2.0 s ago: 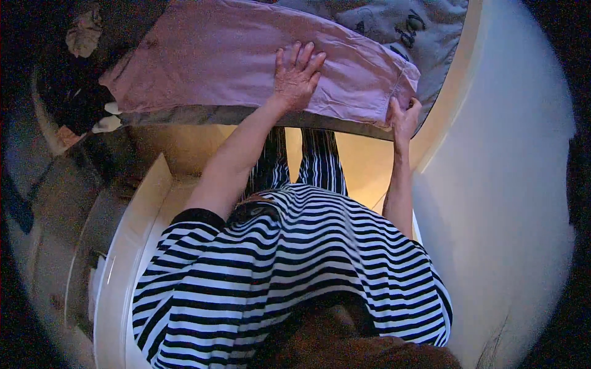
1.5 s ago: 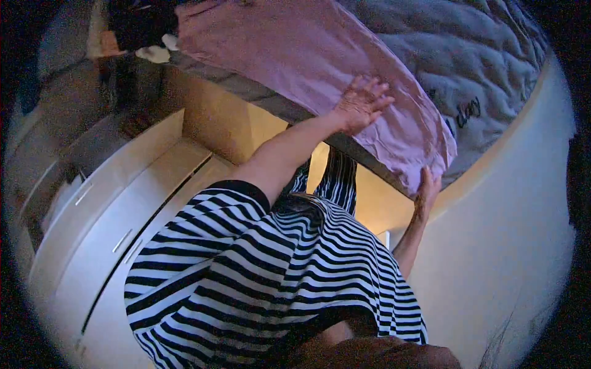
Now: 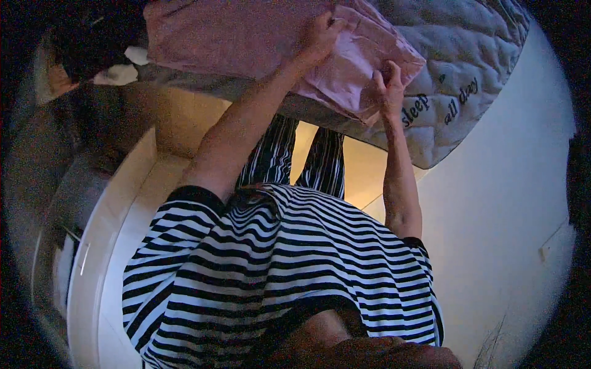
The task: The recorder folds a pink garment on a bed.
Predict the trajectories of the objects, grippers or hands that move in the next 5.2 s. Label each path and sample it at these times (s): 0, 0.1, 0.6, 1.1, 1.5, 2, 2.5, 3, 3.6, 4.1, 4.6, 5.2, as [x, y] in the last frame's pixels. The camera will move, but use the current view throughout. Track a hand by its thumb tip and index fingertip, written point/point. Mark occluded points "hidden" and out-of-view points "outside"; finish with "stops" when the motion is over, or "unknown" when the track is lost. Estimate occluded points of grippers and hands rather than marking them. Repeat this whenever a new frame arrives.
pink garment: [282, 48] [275, 47] [289, 50] [277, 48] [268, 41] [263, 34] [220, 36] [279, 32] [298, 34] [300, 32] [310, 37] [308, 35]
left hand: [343, 25]/[335, 25] [335, 25]/[328, 26] [338, 26]/[330, 23] [359, 124]/[374, 111] [357, 130]/[360, 123] [169, 29]/[158, 21] [165, 54]/[164, 45] [269, 63]/[268, 45] outside outside outside outside
right hand: [376, 71]/[388, 61] [378, 69]/[391, 60] [416, 59]/[424, 53] [410, 46]/[417, 47] [406, 57]/[417, 50] [334, 45]/[346, 34] [314, 41]/[327, 30] [319, 41]/[335, 27] [325, 44]/[339, 35] [319, 41]/[337, 32] [324, 44]/[341, 33] [324, 43]/[345, 31]

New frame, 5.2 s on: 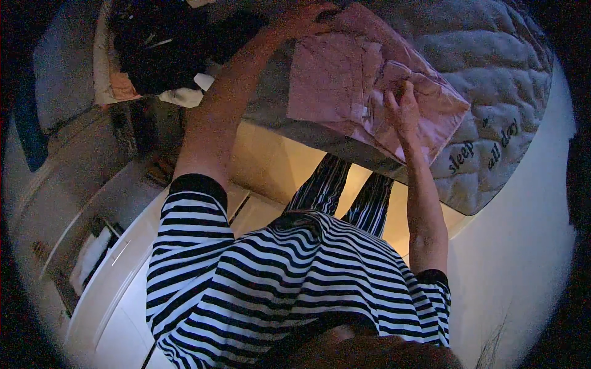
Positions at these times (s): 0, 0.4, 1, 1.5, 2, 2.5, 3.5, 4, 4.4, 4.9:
pink garment: [374, 85] [374, 84] [347, 80] [356, 78] [345, 80] [348, 79] [361, 75] [367, 82] [382, 88] [358, 90]
left hand: [333, 26]/[329, 3] [321, 12]/[306, 5] [312, 88]/[304, 71] [301, 85]/[290, 77] [297, 97]/[291, 88] [287, 92]/[280, 79] [286, 95]/[274, 87] [319, 57]/[319, 40] [335, 69]/[337, 50] [373, 109]/[371, 83]
right hand: [388, 93]/[403, 82] [386, 91]/[402, 81] [370, 63]/[371, 55] [312, 36]/[302, 21] [308, 24]/[301, 6] [299, 22]/[306, 12] [312, 23]/[315, 8] [325, 65]/[328, 47] [426, 117]/[432, 103] [428, 134]/[438, 136]

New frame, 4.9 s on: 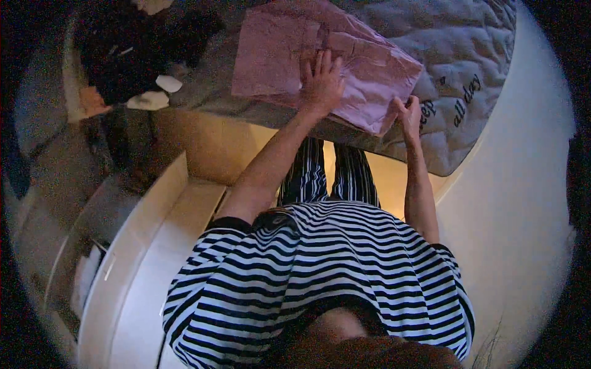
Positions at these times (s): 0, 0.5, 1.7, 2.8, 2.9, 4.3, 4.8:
pink garment: [325, 65] [321, 69] [297, 77] [319, 80] [309, 86] [270, 64] [263, 102]
left hand: [341, 79]/[337, 56] [332, 78]/[312, 61] [276, 63]/[265, 48] [328, 101]/[325, 76] [319, 105]/[318, 77] [276, 154]/[285, 131] [294, 180]/[302, 147]
right hand: [395, 97]/[405, 98] [386, 94]/[393, 92] [350, 101]/[350, 101] [339, 98]/[332, 57] [327, 101]/[310, 62] [323, 136]/[315, 126] [350, 152]/[345, 141]

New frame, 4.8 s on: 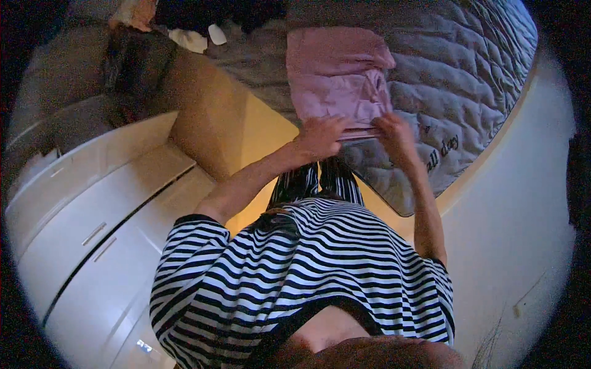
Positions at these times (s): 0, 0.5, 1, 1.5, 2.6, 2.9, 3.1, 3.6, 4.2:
pink garment: [340, 81] [409, 126] [339, 65] [342, 65] [367, 79] [383, 87] [387, 90] [380, 87] [382, 81]
left hand: [337, 143]/[351, 121] [402, 128]/[408, 99] [289, 64]/[295, 61] [293, 62]/[290, 54] [341, 65]/[345, 55] [372, 80]/[383, 75] [410, 92]/[418, 88] [408, 85]/[414, 77] [408, 85]/[414, 78]
right hand: [379, 133]/[378, 126] [457, 75]/[452, 56] [299, 74]/[297, 63] [358, 74]/[362, 63] [397, 108]/[406, 103] [409, 124]/[409, 125] [403, 120]/[404, 124] [404, 139]/[400, 142] [404, 121]/[401, 124]

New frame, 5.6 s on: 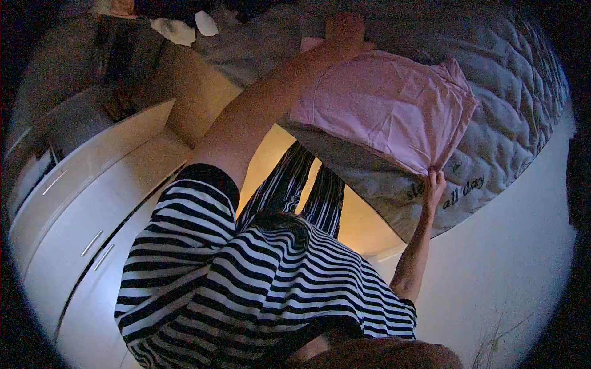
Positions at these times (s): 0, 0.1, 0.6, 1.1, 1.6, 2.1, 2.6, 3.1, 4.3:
pink garment: [383, 103] [383, 103] [378, 102] [353, 91] [300, 80] [323, 78] [359, 85] [373, 87] [396, 93]
left hand: [375, 47]/[359, 23] [376, 51]/[364, 25] [359, 28]/[363, 15] [278, 5]/[289, 1] [275, 18]/[282, 11] [311, 91]/[323, 84] [292, 56]/[299, 58] [302, 77]/[300, 73] [338, 108]/[350, 89]
right hand: [432, 169]/[429, 169] [432, 168]/[429, 168] [427, 167]/[425, 166] [316, 71]/[323, 53] [301, 86]/[296, 76] [315, 94]/[314, 82] [351, 79]/[360, 65] [434, 154]/[440, 154] [417, 137]/[431, 121]

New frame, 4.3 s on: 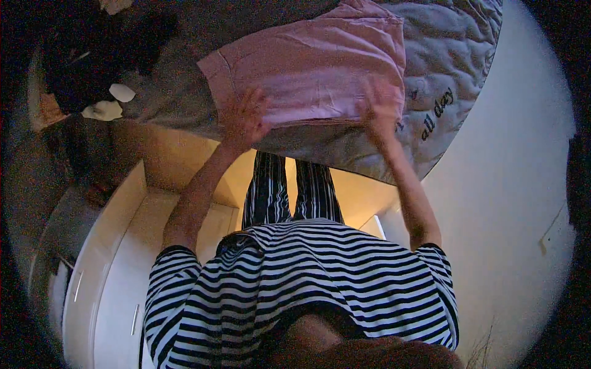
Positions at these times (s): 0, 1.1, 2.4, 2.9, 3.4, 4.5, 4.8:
pink garment: [309, 72] [322, 55] [319, 94] [320, 73] [335, 78] [313, 85] [317, 86]
left hand: [264, 116]/[264, 93] [196, 78]/[200, 57] [273, 150]/[274, 127] [280, 71]/[277, 48] [286, 72]/[286, 49] [305, 97]/[303, 79] [270, 84]/[276, 73]
right hand: [355, 103]/[362, 80] [458, 72]/[457, 56] [408, 113]/[406, 96] [385, 48]/[393, 31] [393, 128]/[407, 110] [290, 117]/[293, 81] [292, 119]/[289, 104]

